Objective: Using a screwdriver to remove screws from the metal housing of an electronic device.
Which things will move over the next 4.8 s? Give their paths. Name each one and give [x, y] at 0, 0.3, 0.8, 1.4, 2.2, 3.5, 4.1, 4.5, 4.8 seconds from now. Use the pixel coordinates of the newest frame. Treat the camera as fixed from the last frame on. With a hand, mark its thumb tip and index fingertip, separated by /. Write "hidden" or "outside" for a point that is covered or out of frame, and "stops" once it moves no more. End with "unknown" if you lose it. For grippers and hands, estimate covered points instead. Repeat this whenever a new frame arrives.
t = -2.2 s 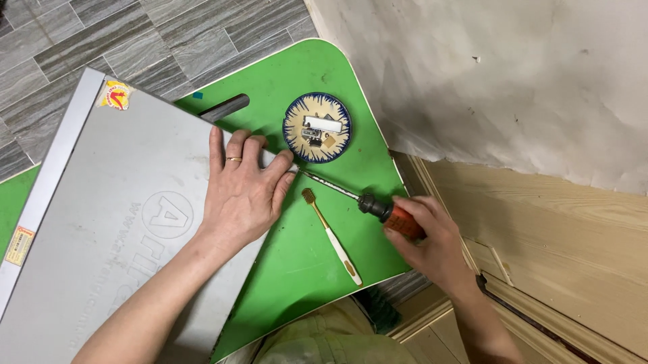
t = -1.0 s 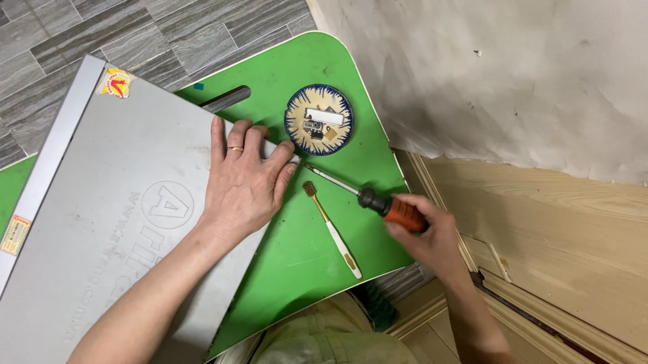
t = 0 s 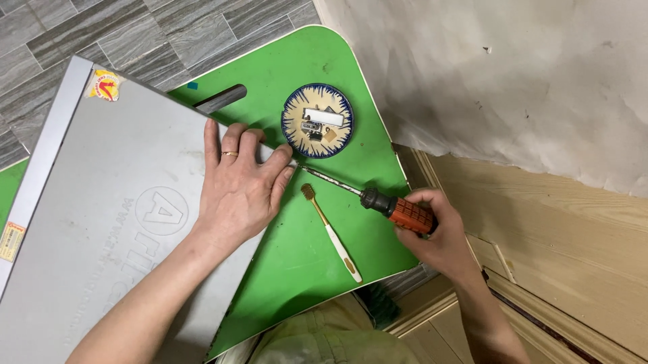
screwdriver with orange and black handle: [375, 200] [373, 203] [375, 200] [373, 195] [361, 201] [366, 197] [371, 191] [375, 177] [375, 165]
gray Arirang player with metal housing: [99, 245] [99, 241] [101, 244] [107, 246] [79, 274] [76, 268] [81, 267] [77, 266] [72, 274]
left hand: [291, 168]/[286, 154] [293, 168]/[287, 153] [294, 166]/[288, 150] [108, 83]/[31, 50] [258, 192]/[246, 124] [268, 179]/[262, 129] [270, 177]/[265, 132] [269, 176]/[263, 128] [269, 174]/[263, 125]
right hand: [396, 227]/[407, 196] [403, 213]/[395, 217] [409, 206]/[401, 205] [392, 221]/[408, 198] [377, 225]/[389, 203] [389, 217]/[391, 201] [393, 203]/[395, 193] [403, 196]/[405, 191] [401, 200]/[421, 174]

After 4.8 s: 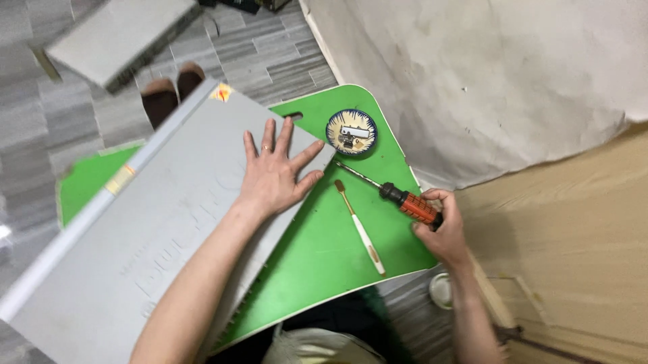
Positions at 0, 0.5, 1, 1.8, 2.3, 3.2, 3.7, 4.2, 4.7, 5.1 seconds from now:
screwdriver with orange and black handle: [392, 193] [397, 179] [397, 180] [394, 187] [395, 189] [392, 189] [394, 187] [447, 193] [395, 198] [398, 198]
gray Arirang player with metal housing: [169, 231] [190, 218] [194, 215] [183, 219] [171, 225] [165, 223] [165, 221] [165, 222] [182, 213] [206, 211]
left hand: [322, 173]/[320, 146] [329, 167]/[326, 138] [330, 165]/[327, 137] [329, 168]/[326, 141] [325, 168]/[323, 141] [324, 166]/[321, 140] [323, 165]/[320, 138] [324, 165]/[320, 138] [327, 164]/[324, 137] [257, 230]/[258, 190]
right hand: [414, 221]/[427, 198] [412, 200]/[432, 178] [413, 203]/[428, 181] [425, 200]/[420, 198] [427, 201]/[421, 193] [422, 198]/[413, 215] [426, 197]/[418, 218] [461, 219]/[442, 202] [401, 225]/[409, 202] [404, 220]/[415, 199]

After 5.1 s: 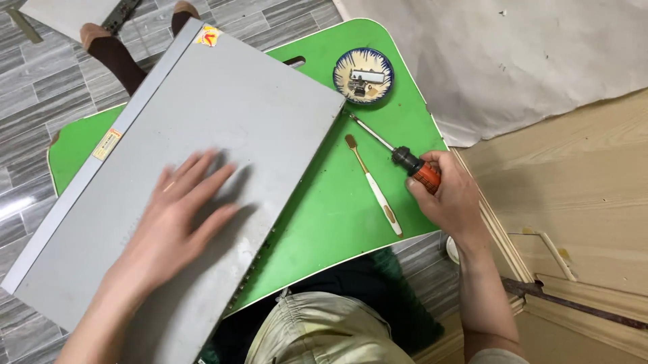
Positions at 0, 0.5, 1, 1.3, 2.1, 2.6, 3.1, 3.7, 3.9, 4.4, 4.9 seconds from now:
gray Arirang player with metal housing: [177, 195] [177, 199] [187, 183] [192, 190] [207, 180] [199, 179] [179, 185] [167, 194] [166, 196] [163, 197] [163, 200]
left hand: [237, 211]/[236, 166] [277, 171]/[276, 136] [330, 105]/[332, 96] [341, 103]/[319, 116] [340, 97]/[326, 109] stops
right hand: [412, 184]/[425, 159] [404, 187]/[414, 162] [406, 188]/[415, 162] [402, 184]/[415, 159] [408, 177]/[424, 159] [414, 170]/[426, 150] [425, 173]/[421, 160] [429, 188]/[433, 159] [421, 194]/[433, 165] [420, 189]/[438, 168] [423, 193]/[439, 171]

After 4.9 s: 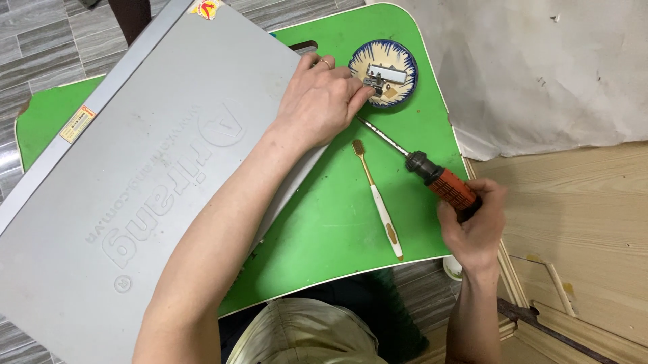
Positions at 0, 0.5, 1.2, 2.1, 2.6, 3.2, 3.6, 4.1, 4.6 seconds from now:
screwdriver with orange and black handle: [420, 165] [419, 170] [427, 160] [427, 159] [425, 163] [429, 157] stops
right hand: [446, 204]/[469, 184] [447, 212]/[467, 185] [452, 196]/[469, 173] [453, 193]/[472, 177] [461, 205]/[474, 179] [456, 196]/[483, 176] [457, 194]/[491, 168] [461, 196]/[491, 176] [465, 201]/[499, 174]

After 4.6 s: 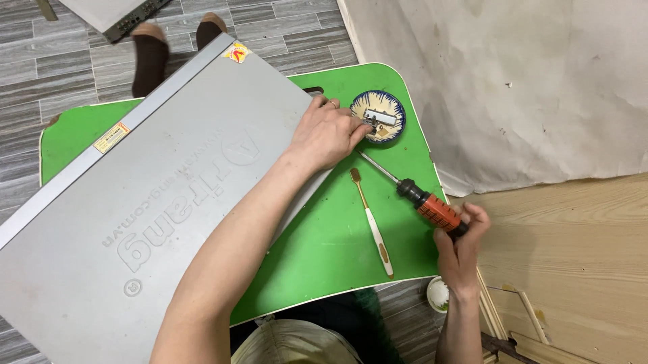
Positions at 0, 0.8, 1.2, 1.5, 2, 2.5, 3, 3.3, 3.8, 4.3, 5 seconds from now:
right hand: [437, 228]/[462, 206] [446, 216]/[458, 205] [437, 218]/[455, 209] [436, 222]/[459, 205] [439, 216]/[447, 213] [441, 218]/[445, 214] [439, 219]/[456, 207] [441, 219]/[453, 212] [443, 219]/[452, 207] [437, 212]/[449, 199] [432, 218]/[453, 197]

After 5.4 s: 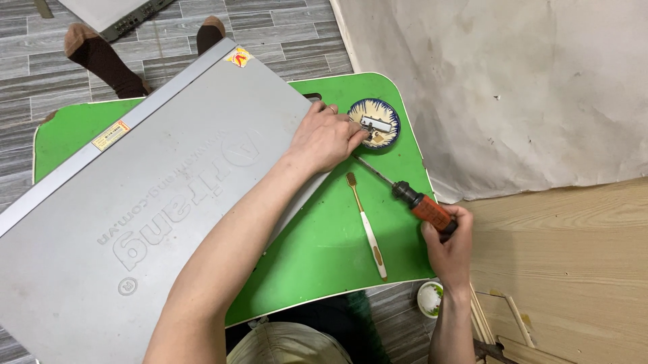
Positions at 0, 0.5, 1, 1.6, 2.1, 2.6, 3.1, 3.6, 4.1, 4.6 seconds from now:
screwdriver with orange and black handle: [406, 193] [403, 192] [403, 195] [405, 193] [400, 199] [402, 199] [395, 197] [388, 196] [391, 192] [399, 196]
gray Arirang player with metal housing: [171, 200] [168, 199] [191, 196] [200, 195] [191, 201] [181, 201] [147, 204] [135, 218] [131, 223] [150, 211]
left hand: [364, 133]/[349, 139] [363, 135]/[349, 140] [363, 139]/[347, 143] [365, 136]/[349, 139] [366, 134]/[347, 138] [289, 261]/[298, 201] [254, 257]/[279, 211] [256, 290]/[260, 242] [187, 327]/[179, 289] [254, 223]/[267, 200]
right hand: [423, 224]/[443, 208] [430, 225]/[448, 211] [433, 222]/[447, 210] [430, 227]/[445, 210] [413, 231]/[432, 216] [420, 232]/[436, 214] [411, 232]/[429, 214] [402, 226]/[415, 211] [406, 221]/[418, 209] [409, 226]/[431, 212]

